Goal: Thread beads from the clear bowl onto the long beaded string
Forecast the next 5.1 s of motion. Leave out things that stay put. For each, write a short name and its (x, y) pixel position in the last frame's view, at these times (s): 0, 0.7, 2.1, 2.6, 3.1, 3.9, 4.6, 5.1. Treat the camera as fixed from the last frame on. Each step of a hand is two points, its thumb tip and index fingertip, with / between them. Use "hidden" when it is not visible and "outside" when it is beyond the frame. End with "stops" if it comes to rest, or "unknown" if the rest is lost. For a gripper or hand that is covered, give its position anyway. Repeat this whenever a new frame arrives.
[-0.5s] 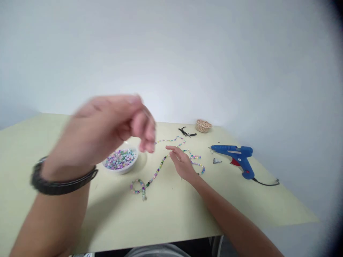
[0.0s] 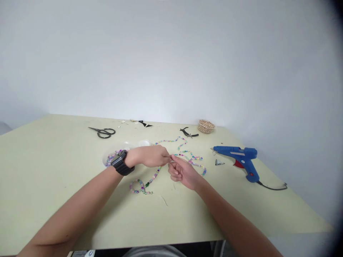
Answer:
long multicolored beaded string: (159, 169) (164, 159) (168, 157) (166, 157) (168, 157) (164, 161) (164, 156) (163, 157)
left hand: (170, 160)/(161, 163) (147, 175)/(150, 180) (143, 208)/(142, 199) (135, 204)/(133, 207) (129, 220)/(132, 222) (128, 150)/(126, 152) (121, 152)/(128, 155) (124, 148)/(129, 152)
right hand: (172, 154)/(174, 167) (172, 158)/(174, 164) (194, 148)/(194, 155) (192, 149)/(192, 156) (194, 149)/(194, 156) (213, 93)/(213, 106) (167, 157)/(167, 163) (164, 159)/(164, 166)

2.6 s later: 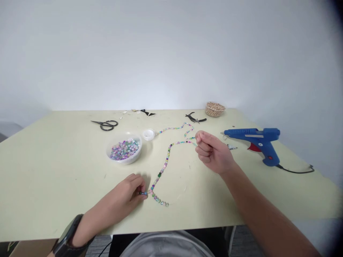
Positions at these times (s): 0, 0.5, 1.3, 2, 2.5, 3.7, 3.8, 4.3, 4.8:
long multicolored beaded string: (171, 146) (173, 146) (165, 151) (168, 145) stops
small pink bead: hidden hidden hidden hidden hidden (156, 154) (160, 155) (164, 160) (164, 160)
left hand: (143, 193)/(141, 196) (139, 209)/(141, 210) (127, 140)/(127, 143) (124, 144)/(132, 146) (126, 139)/(132, 143) (154, 150)/(155, 152) (160, 155)/(160, 156) (164, 161)/(162, 160) (164, 162)/(162, 162)
right hand: (200, 134)/(200, 142) (202, 134)/(203, 142) (238, 34)/(238, 55) (172, 145)/(173, 152) (168, 148)/(169, 155) (172, 152)/(172, 158) (172, 156)/(174, 163) (175, 164)/(178, 169) (174, 165)/(179, 171)

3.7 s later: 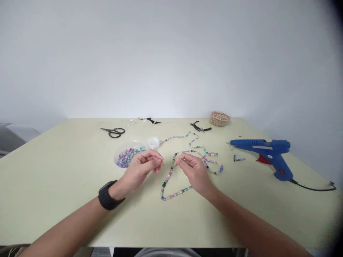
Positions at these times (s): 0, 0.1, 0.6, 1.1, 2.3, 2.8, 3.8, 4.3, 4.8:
small pink bead: (162, 163) (166, 164) (170, 169) stops
left hand: (161, 159)/(161, 160) (167, 164)/(166, 165) (170, 170)/(168, 169) (170, 171)/(167, 171) stops
right hand: (178, 161)/(177, 168) (178, 165)/(180, 172) (180, 173)/(184, 179) (179, 174)/(184, 182) (180, 174)/(185, 181) (180, 174)/(184, 181) stops

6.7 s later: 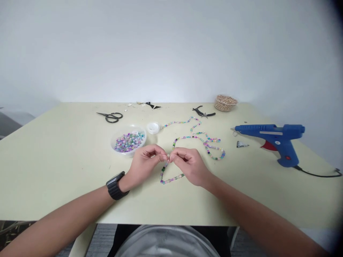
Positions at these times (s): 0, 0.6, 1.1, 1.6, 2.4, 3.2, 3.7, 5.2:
small pink bead: (168, 156) (172, 171) hidden hidden hidden hidden hidden hidden
small lilac bead: hidden hidden hidden hidden hidden hidden (154, 138) (161, 152)
left hand: (169, 155)/(166, 158) (167, 153)/(166, 157) (128, 119)/(132, 119) (129, 133)/(130, 133) (130, 135)/(136, 136) (136, 138)/(141, 140) (151, 141)/(152, 139) (164, 156)/(162, 152)
right hand: (172, 158)/(173, 166) (170, 157)/(170, 167) (218, 117)/(213, 125) (277, 97)/(269, 111) (325, 64)/(305, 85) (203, 126)/(199, 135) (185, 141)/(183, 152) (176, 159)/(177, 167)

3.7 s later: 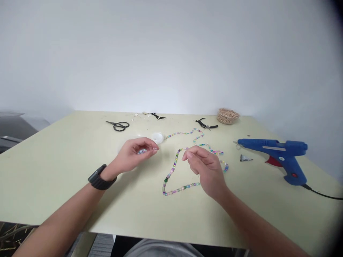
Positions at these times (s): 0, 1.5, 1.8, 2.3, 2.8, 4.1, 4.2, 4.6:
small lilac bead: (159, 148) (165, 162) (165, 162) (167, 166) (168, 167) hidden hidden hidden
left hand: (156, 151)/(156, 149) (167, 166)/(166, 162) (167, 167)/(165, 163) (169, 171)/(166, 166) (168, 167)/(166, 169) (141, 147)/(144, 147) (142, 147)/(146, 148) (145, 144)/(146, 147)
right hand: (188, 153)/(186, 163) (179, 170)/(180, 178) (178, 170)/(180, 180) (176, 173)/(177, 181) (172, 172)/(175, 181) unknown

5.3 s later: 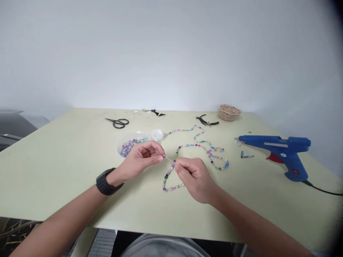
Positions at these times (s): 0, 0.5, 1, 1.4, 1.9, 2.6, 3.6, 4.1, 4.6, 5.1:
small dark purple bead: (163, 156) (163, 154) (164, 156) (166, 158) (166, 158) (166, 160) (168, 165) hidden hidden hidden
left hand: (164, 159)/(163, 156) (164, 156)/(161, 153) (165, 159)/(161, 155) (167, 162)/(163, 157) (167, 162)/(163, 157) (167, 164)/(163, 158) (168, 170)/(165, 164) (168, 164)/(165, 167) (152, 141)/(155, 143) (129, 129)/(132, 129)
right hand: (176, 168)/(189, 177) (174, 160)/(167, 167) (179, 152)/(177, 164) (176, 157)/(181, 172) (177, 162)/(181, 174) (175, 167)/(186, 177) (172, 170)/(184, 178) (172, 162)/(170, 175) (195, 142)/(187, 155) (285, 110)/(266, 122)

